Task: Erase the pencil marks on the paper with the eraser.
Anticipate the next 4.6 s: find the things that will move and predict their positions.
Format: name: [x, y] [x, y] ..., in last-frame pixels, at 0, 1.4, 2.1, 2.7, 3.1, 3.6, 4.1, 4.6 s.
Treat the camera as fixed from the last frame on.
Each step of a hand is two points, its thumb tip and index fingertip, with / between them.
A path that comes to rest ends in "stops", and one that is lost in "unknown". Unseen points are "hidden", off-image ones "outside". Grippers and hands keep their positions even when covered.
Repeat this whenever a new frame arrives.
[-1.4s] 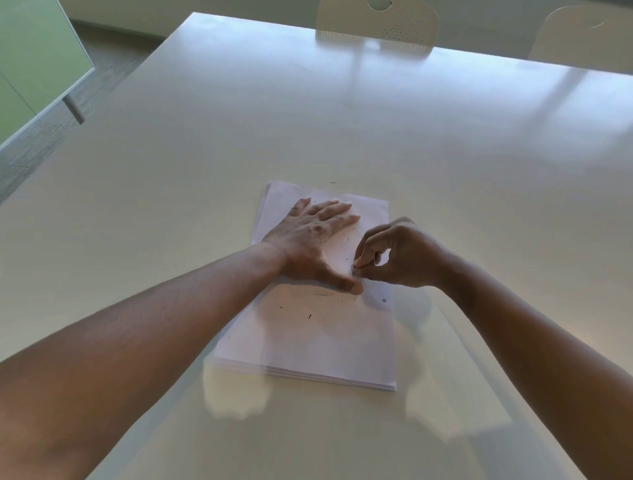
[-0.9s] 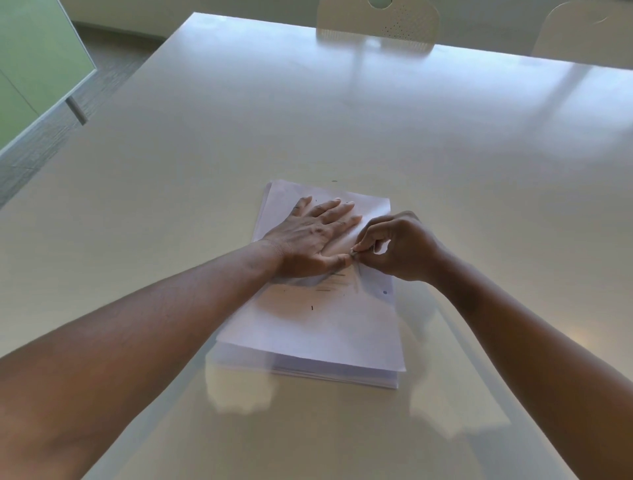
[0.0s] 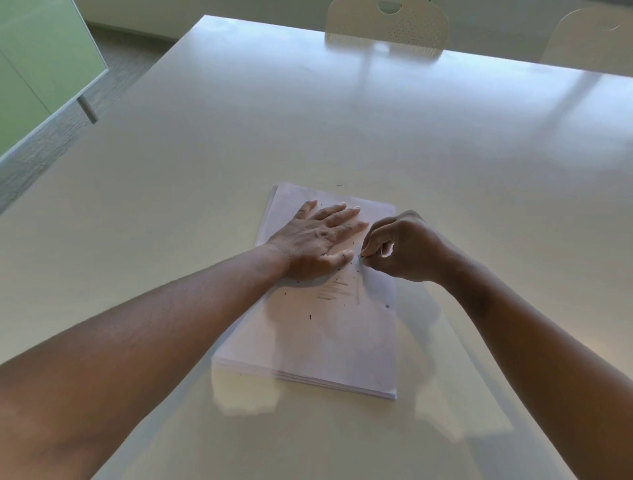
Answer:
small white eraser: [363, 258] [366, 275] [363, 276] [356, 246] [356, 249] hidden hidden hidden
left hand: [350, 249]/[365, 215] [351, 250]/[364, 216] [350, 250]/[364, 216] [340, 238]/[358, 210] [339, 234]/[360, 209] [322, 212]/[339, 183] [337, 225]/[340, 201] [353, 319]/[335, 235]
right hand: [365, 262]/[365, 262] [371, 278]/[372, 276] [370, 277]/[371, 276] [363, 249]/[363, 248] [363, 244]/[359, 251] [363, 242]/[359, 248] stops

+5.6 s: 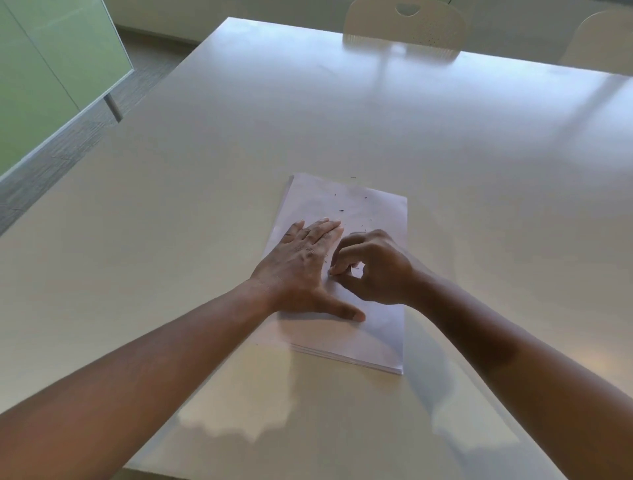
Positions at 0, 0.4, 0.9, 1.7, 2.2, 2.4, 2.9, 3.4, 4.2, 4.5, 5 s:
small white eraser: [331, 274] [329, 284] [332, 262] [336, 270] [345, 261] [342, 270] [339, 286] [343, 289] [352, 257] [350, 284] [351, 279]
left hand: [363, 315]/[340, 221] [362, 314]/[339, 221] [363, 314]/[340, 222] [362, 314]/[340, 221] [363, 314]/[339, 222] [363, 315]/[340, 221] [362, 314]/[341, 222] [363, 313]/[344, 222] [362, 314]/[347, 225] [363, 314]/[347, 225] [363, 314]/[352, 228]
right hand: [339, 274]/[340, 278] [337, 282]/[337, 284] [338, 265]/[337, 266] [343, 270]/[343, 271] [352, 265]/[350, 266] [348, 272]/[349, 273] [347, 286]/[348, 287] [347, 291]/[350, 289] [358, 258]/[361, 258] [355, 286]/[359, 286] [356, 280]/[360, 281]

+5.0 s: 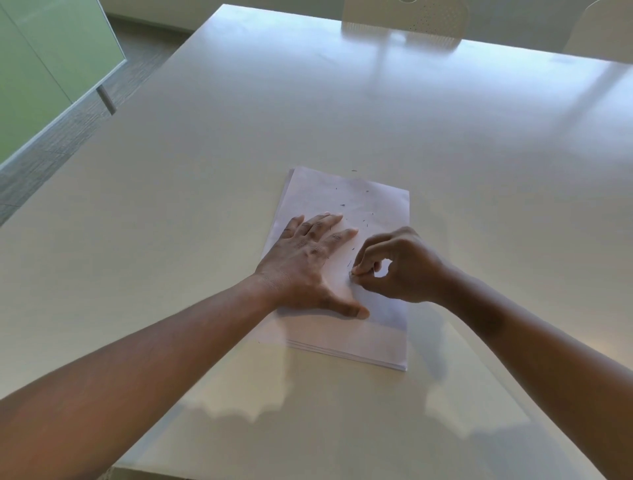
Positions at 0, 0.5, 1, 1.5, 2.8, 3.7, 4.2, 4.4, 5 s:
small white eraser: [353, 275] [357, 266] [355, 261] [352, 261] [360, 276] [355, 254] [348, 271] [358, 254] [361, 275]
right hand: [358, 276]/[362, 277] [360, 262]/[360, 268] [359, 252]/[359, 259] [359, 249]/[359, 260] [362, 273]/[366, 276] [357, 256]/[360, 256] [352, 271]/[354, 272] [363, 255]/[364, 256] [366, 276]/[371, 278]

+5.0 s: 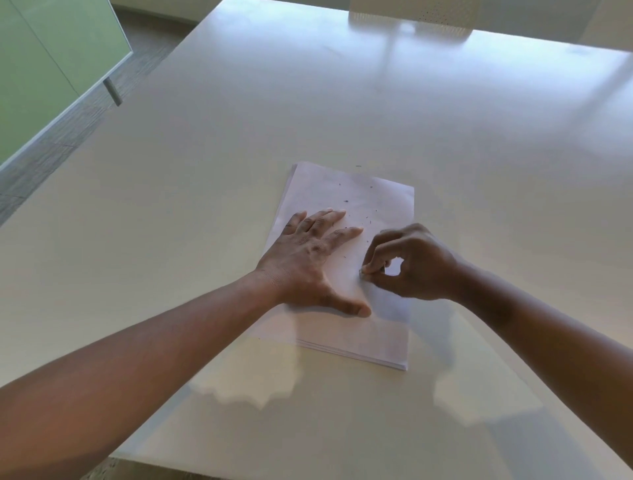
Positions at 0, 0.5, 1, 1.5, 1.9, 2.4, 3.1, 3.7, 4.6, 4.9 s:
small white eraser: [363, 273] [366, 273] [365, 253] [373, 246] [372, 249] [374, 274] [376, 275] [364, 251] [367, 263] [366, 260]
left hand: [366, 309]/[358, 221] [368, 308]/[359, 221] [368, 309]/[359, 222] [368, 309]/[359, 223] [385, 303]/[371, 219] [389, 303]/[380, 219] [388, 303]/[380, 219] [390, 303]/[373, 212] stops
right hand: [368, 274]/[373, 276] [373, 273]/[374, 273] [368, 255]/[372, 254] [374, 247]/[379, 244] [373, 249]/[378, 248] [380, 272]/[381, 274] [382, 275]/[386, 276] [371, 250]/[372, 252] [372, 251]/[374, 258] [370, 254]/[369, 256]

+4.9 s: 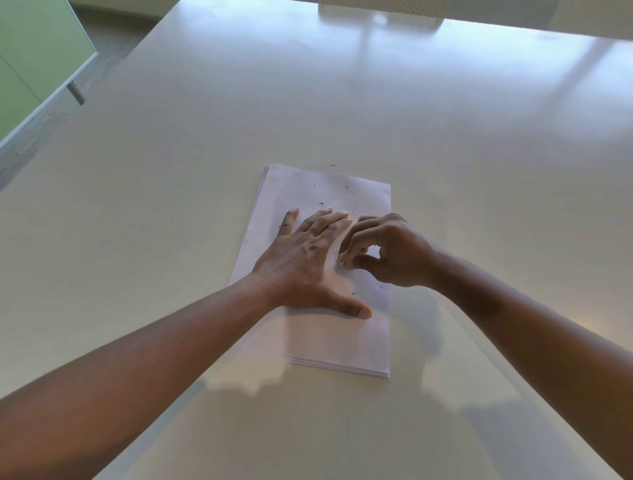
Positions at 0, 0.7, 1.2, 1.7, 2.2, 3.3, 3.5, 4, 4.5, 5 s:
small white eraser: [343, 264] [340, 252] [329, 258] [332, 262] [318, 250] [332, 217] [326, 223] [329, 241] [330, 237] hidden
left hand: [369, 309]/[348, 212] [344, 291]/[341, 208] [333, 288]/[336, 214] [333, 289]/[338, 213] [333, 288]/[335, 211] [330, 197]/[336, 196] [330, 187]/[329, 196] [334, 195]/[332, 197] [329, 237]/[327, 211] [330, 194]/[331, 180]
right hand: [346, 257]/[346, 260] [346, 250]/[342, 252] [335, 254]/[336, 260] [339, 251]/[342, 261] [330, 246]/[325, 250] [337, 218]/[336, 218] [331, 219]/[333, 217] [328, 239]/[334, 234] [327, 244]/[331, 241] [331, 178]/[335, 186]

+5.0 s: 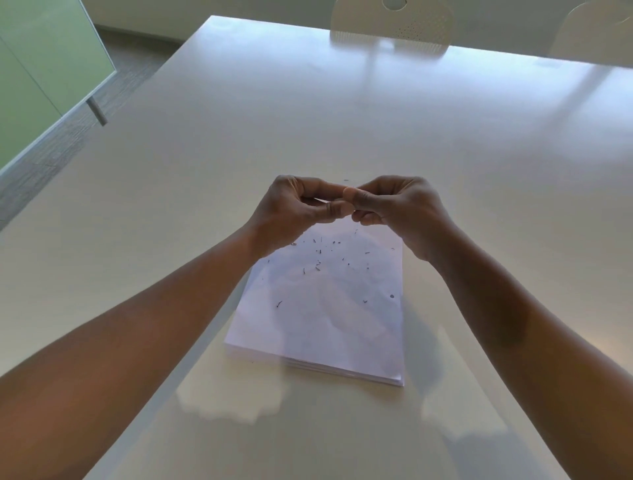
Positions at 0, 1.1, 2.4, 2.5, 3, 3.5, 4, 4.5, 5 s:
small white eraser: hidden [355, 198] [370, 222] [372, 225] [368, 237] [365, 252] [370, 241] [376, 231] [371, 231]
left hand: [347, 207]/[347, 194] [348, 173]/[348, 184] [361, 203]/[370, 197] [373, 225]/[378, 204] [374, 277]/[367, 205] stops
right hand: [349, 192]/[352, 199] [365, 190]/[368, 193] [371, 224]/[368, 219] [372, 226]/[369, 222] [376, 239]/[370, 240] [373, 253]/[367, 252] [377, 243]/[371, 242] [381, 235]/[378, 233] [376, 234]/[374, 233]

